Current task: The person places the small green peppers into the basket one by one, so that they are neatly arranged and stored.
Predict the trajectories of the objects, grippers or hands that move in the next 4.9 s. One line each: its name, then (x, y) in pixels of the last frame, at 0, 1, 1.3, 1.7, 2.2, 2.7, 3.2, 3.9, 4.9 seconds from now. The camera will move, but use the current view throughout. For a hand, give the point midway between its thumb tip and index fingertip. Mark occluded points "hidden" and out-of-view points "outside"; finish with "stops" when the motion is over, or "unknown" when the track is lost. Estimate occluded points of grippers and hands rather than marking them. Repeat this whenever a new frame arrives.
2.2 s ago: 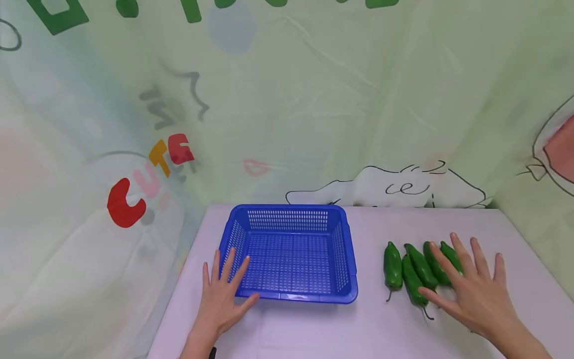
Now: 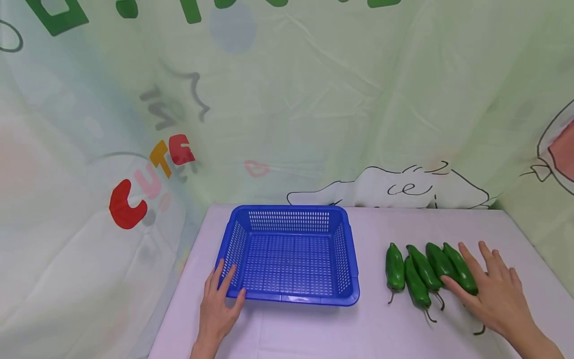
small green pepper: hidden (482, 297) (482, 297) (482, 297) (482, 297) (482, 297) (484, 297) (487, 292) (447, 259)
left hand: (253, 278) (252, 281) (252, 287) stops

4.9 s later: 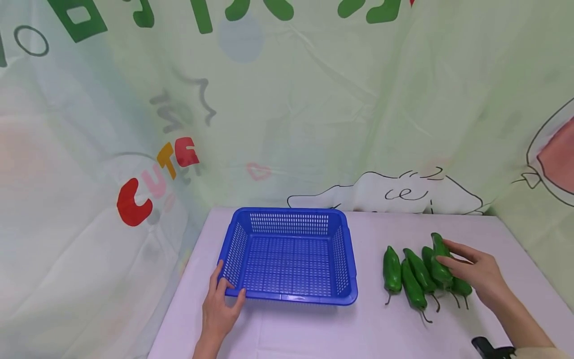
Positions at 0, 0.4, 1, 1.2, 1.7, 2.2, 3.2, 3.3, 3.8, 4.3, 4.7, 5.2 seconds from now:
small green pepper: (441, 259) (414, 248) (382, 241) (376, 241) (358, 239) (337, 237) (300, 241) (297, 241) (279, 242) (266, 245) (262, 247) (255, 252)
right hand: (453, 248) (428, 237) (394, 231) (387, 230) (369, 229) (349, 227) (309, 233) (305, 234) (287, 235) (274, 238) (272, 238) (265, 243)

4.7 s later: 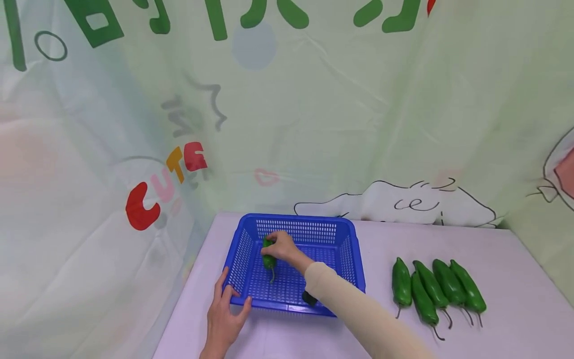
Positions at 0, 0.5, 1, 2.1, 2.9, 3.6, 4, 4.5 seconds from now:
small green pepper: (268, 254) (261, 259) (253, 264) stops
right hand: (278, 245) (272, 250) (265, 255) (270, 239) (312, 232) (377, 230) (431, 235) (472, 258)

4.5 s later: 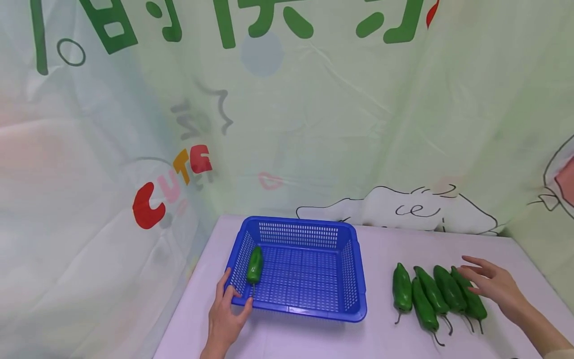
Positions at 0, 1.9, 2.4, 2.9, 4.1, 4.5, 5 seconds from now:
small green pepper: (469, 293) (469, 293) (470, 293) (467, 280) (406, 246) (373, 239) (347, 239)
right hand: (472, 263) (483, 295) (485, 292) (483, 278) (423, 242) (391, 235) (365, 235)

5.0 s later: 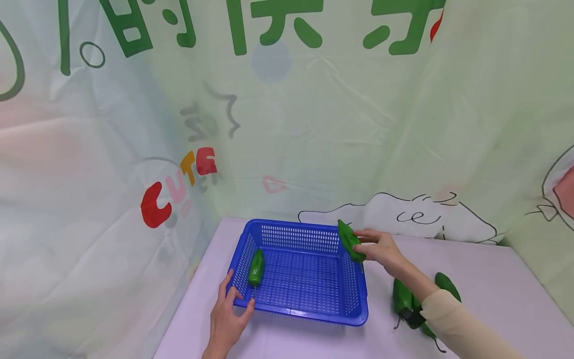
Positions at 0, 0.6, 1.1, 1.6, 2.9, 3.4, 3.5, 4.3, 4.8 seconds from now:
small green pepper: (351, 241) (337, 245) (316, 247) (299, 251) (273, 264) stops
right hand: (367, 239) (353, 243) (333, 246) (314, 249) (286, 261) (285, 262) (285, 262) (294, 255) (312, 251)

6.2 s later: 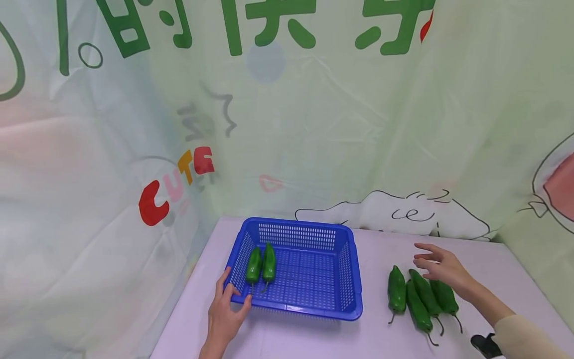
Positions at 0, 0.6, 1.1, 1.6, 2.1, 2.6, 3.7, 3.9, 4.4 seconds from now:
small green pepper: (444, 295) (444, 295) (444, 295) (440, 290) (440, 289) (444, 278) (420, 263) (411, 261) (390, 260)
right hand: (427, 252) (468, 274) (473, 289) (457, 292) (458, 293) (462, 281) (441, 266) (431, 265) (411, 263)

